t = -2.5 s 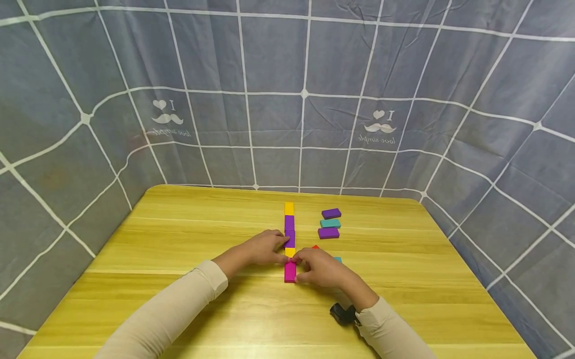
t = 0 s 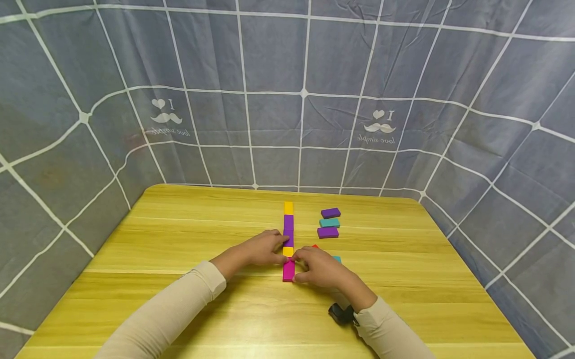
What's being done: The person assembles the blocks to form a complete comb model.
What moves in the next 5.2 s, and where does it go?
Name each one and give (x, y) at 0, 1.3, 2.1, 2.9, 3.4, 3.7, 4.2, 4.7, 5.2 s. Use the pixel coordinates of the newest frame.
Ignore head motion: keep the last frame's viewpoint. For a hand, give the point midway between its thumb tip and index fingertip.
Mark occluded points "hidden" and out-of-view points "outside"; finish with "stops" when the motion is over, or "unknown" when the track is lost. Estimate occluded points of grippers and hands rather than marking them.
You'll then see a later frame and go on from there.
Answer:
red block: (314, 246) (314, 246) (314, 246) (314, 246) (314, 246) (314, 246) (314, 246) (315, 260) (314, 259)
left hand: (286, 250) (288, 256) (285, 251) (284, 251) (284, 251) (284, 252) (285, 260) stops
right hand: (289, 272) (312, 255) (302, 257) (287, 272) (286, 273) (286, 273) (308, 255) (315, 258) (313, 258)

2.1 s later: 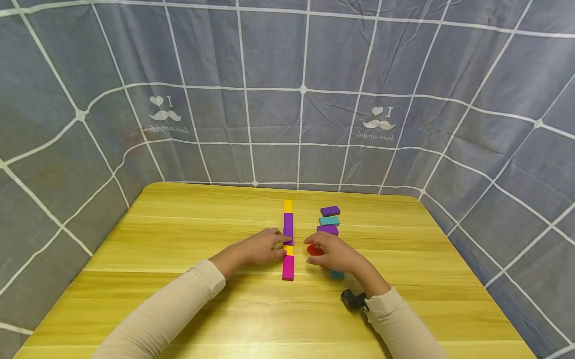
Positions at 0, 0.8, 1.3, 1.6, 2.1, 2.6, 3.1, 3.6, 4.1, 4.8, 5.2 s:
right hand: (303, 254) (288, 269) (287, 270) (287, 270) (309, 252) (316, 255) stops

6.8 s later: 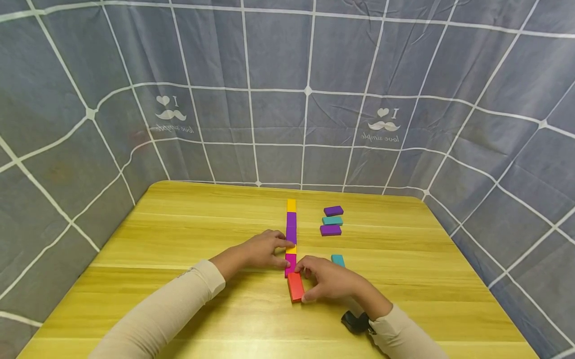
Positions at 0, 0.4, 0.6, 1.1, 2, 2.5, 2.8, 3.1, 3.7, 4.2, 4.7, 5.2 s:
left hand: (289, 256) (289, 256) (289, 257) (289, 256) (290, 257) (290, 257) (290, 257) (290, 257) (290, 258) (290, 252) (288, 237) (286, 225)
right hand: (295, 288) (293, 293) (292, 295) (291, 295) (289, 295) (290, 295) (294, 282) (313, 240) (331, 210) (332, 209) (331, 209) (328, 207)

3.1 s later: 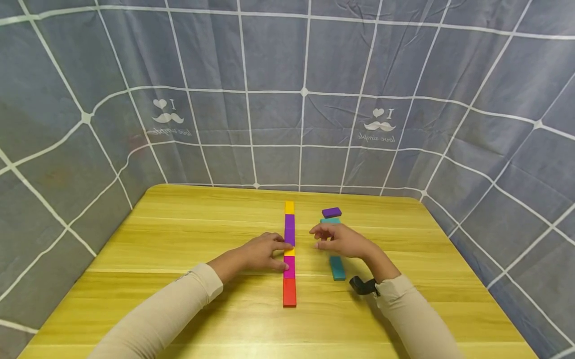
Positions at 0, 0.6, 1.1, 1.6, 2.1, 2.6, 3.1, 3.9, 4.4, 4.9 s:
dark purple block: (332, 212) (332, 212) (330, 212) (329, 211) (325, 209) (312, 205) (305, 207) stops
left hand: (288, 259) (287, 259) (288, 254) (285, 239) (284, 226) (287, 226) stops
right hand: (310, 242) (329, 211) (330, 210) (329, 211) (325, 208) (312, 205) (305, 207) stops

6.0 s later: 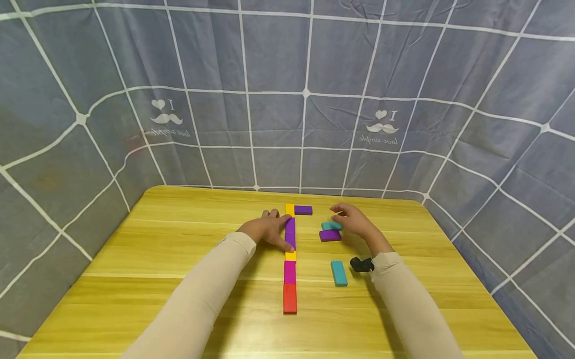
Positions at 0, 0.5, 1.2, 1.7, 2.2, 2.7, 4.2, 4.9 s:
teal block: (332, 226) (332, 226) (332, 226) (332, 227) (331, 226) (331, 225) (307, 220) (305, 221)
right hand: (329, 213) (340, 217) (336, 223) (336, 226) (335, 226) (335, 225) (309, 220) (309, 221)

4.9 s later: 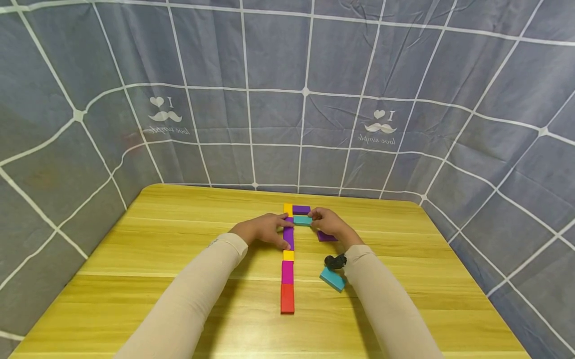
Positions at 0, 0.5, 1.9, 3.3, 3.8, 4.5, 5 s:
purple block: (327, 237) (327, 237) (327, 237) (328, 234) (327, 233) (317, 230) (308, 229)
right hand: (307, 221) (306, 219) (330, 229) (330, 234) (329, 232) (319, 230) (310, 230)

